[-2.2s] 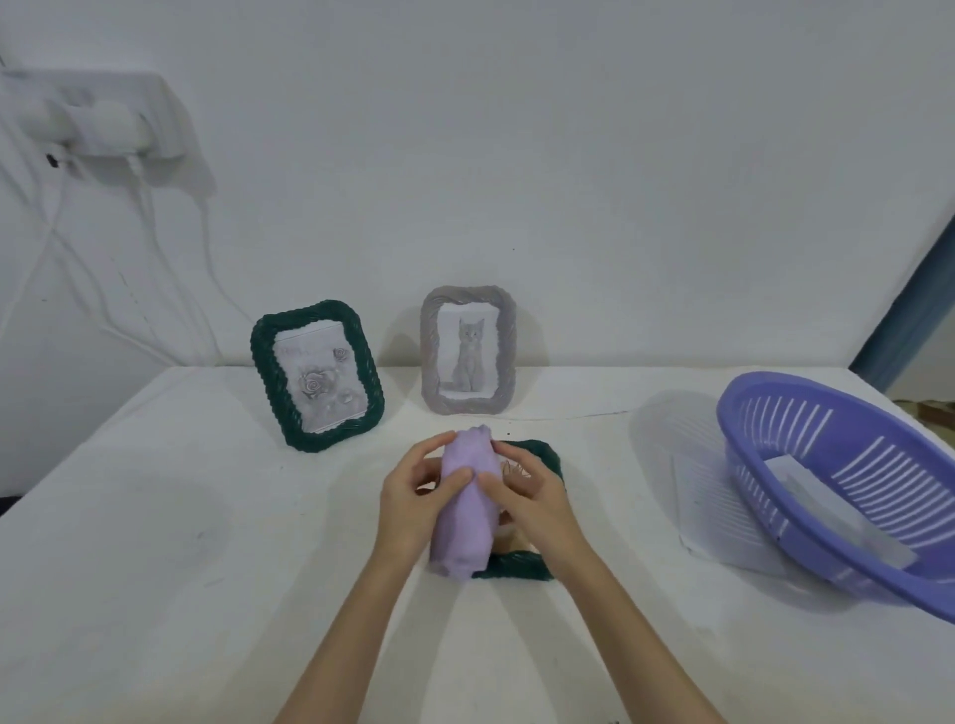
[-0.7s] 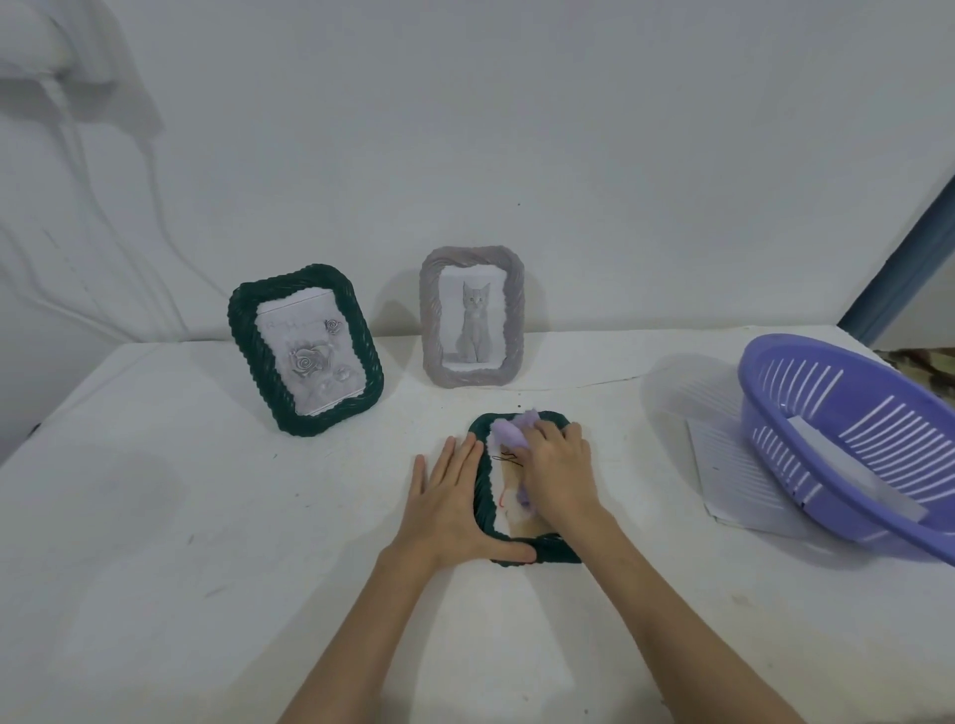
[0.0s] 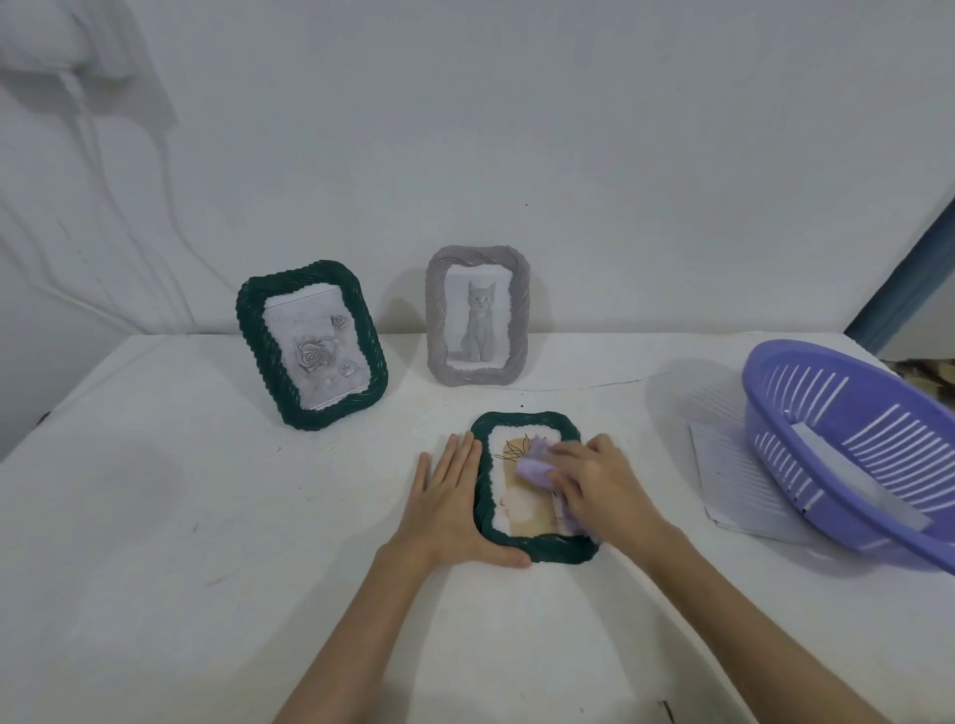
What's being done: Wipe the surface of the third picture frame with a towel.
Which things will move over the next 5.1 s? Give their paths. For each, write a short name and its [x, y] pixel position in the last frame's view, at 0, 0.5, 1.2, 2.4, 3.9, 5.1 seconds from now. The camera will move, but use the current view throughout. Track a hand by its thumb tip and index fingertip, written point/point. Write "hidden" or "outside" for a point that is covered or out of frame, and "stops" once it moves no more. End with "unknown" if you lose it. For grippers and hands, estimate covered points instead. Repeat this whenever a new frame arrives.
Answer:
lilac towel: [546, 475] [529, 523] [540, 440] [530, 466] [361, 487] [361, 487]
green picture frame with orange flower drawing: [533, 487] [533, 487] [533, 487] [533, 487] [554, 453] [638, 335]
left hand: [533, 560]/[476, 432] [537, 567]/[476, 431] [535, 558]/[479, 433] [489, 431]/[480, 402] [527, 467]/[499, 412] [608, 349]/[600, 273]
right hand: [550, 466]/[537, 455] [546, 519]/[526, 515] [553, 436]/[541, 424] [544, 453]/[552, 428] [604, 459]/[614, 436] [669, 332]/[708, 269]

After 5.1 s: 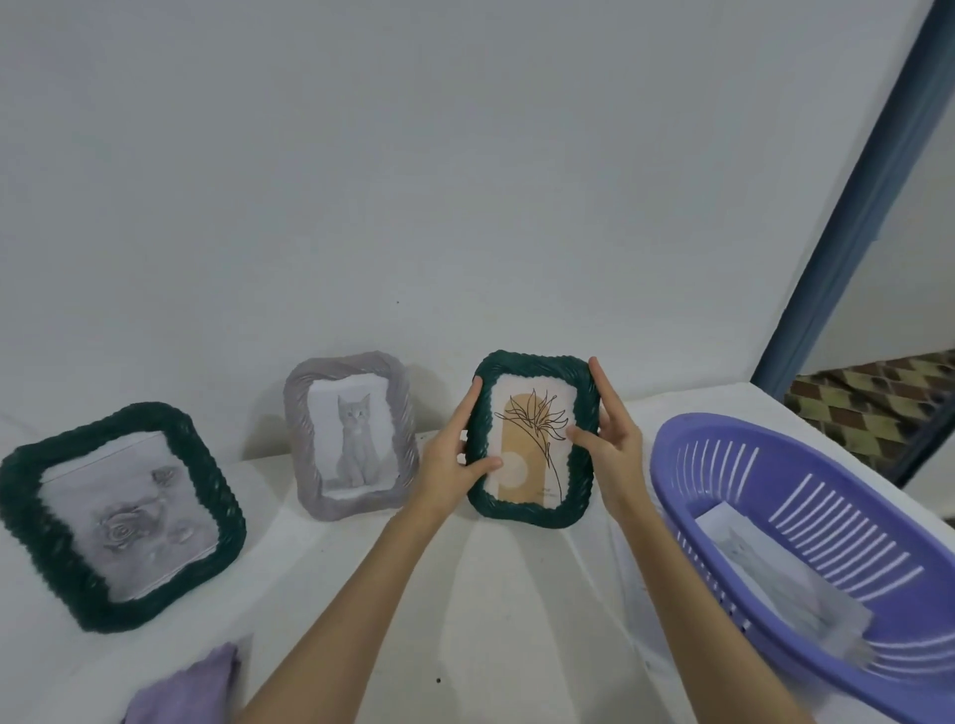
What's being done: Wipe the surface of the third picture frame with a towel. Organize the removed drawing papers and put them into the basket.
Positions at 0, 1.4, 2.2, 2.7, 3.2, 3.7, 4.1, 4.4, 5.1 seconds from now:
stack of drawing papers: [679, 604] [679, 604] [691, 594] [704, 598] [676, 571] [590, 565] [590, 578] [644, 546] [853, 536]
purple plastic basket: [813, 564] [813, 564] [868, 545] [892, 539] [893, 549] [836, 556] stops
left hand: [503, 458]/[477, 376] [593, 572]/[584, 533] [654, 572]/[627, 498] [666, 574]/[651, 505] [641, 556]/[595, 495] [551, 531]/[518, 503] [538, 547]/[531, 527] [599, 547]/[622, 510] [783, 508]/[781, 452]
right hand: [565, 431]/[590, 362] [695, 578]/[712, 511] [784, 572]/[781, 550] [815, 564]/[814, 532] [812, 578]/[804, 556] [628, 550]/[642, 475] [622, 587]/[662, 478] [656, 547]/[650, 480] [848, 525]/[814, 451]

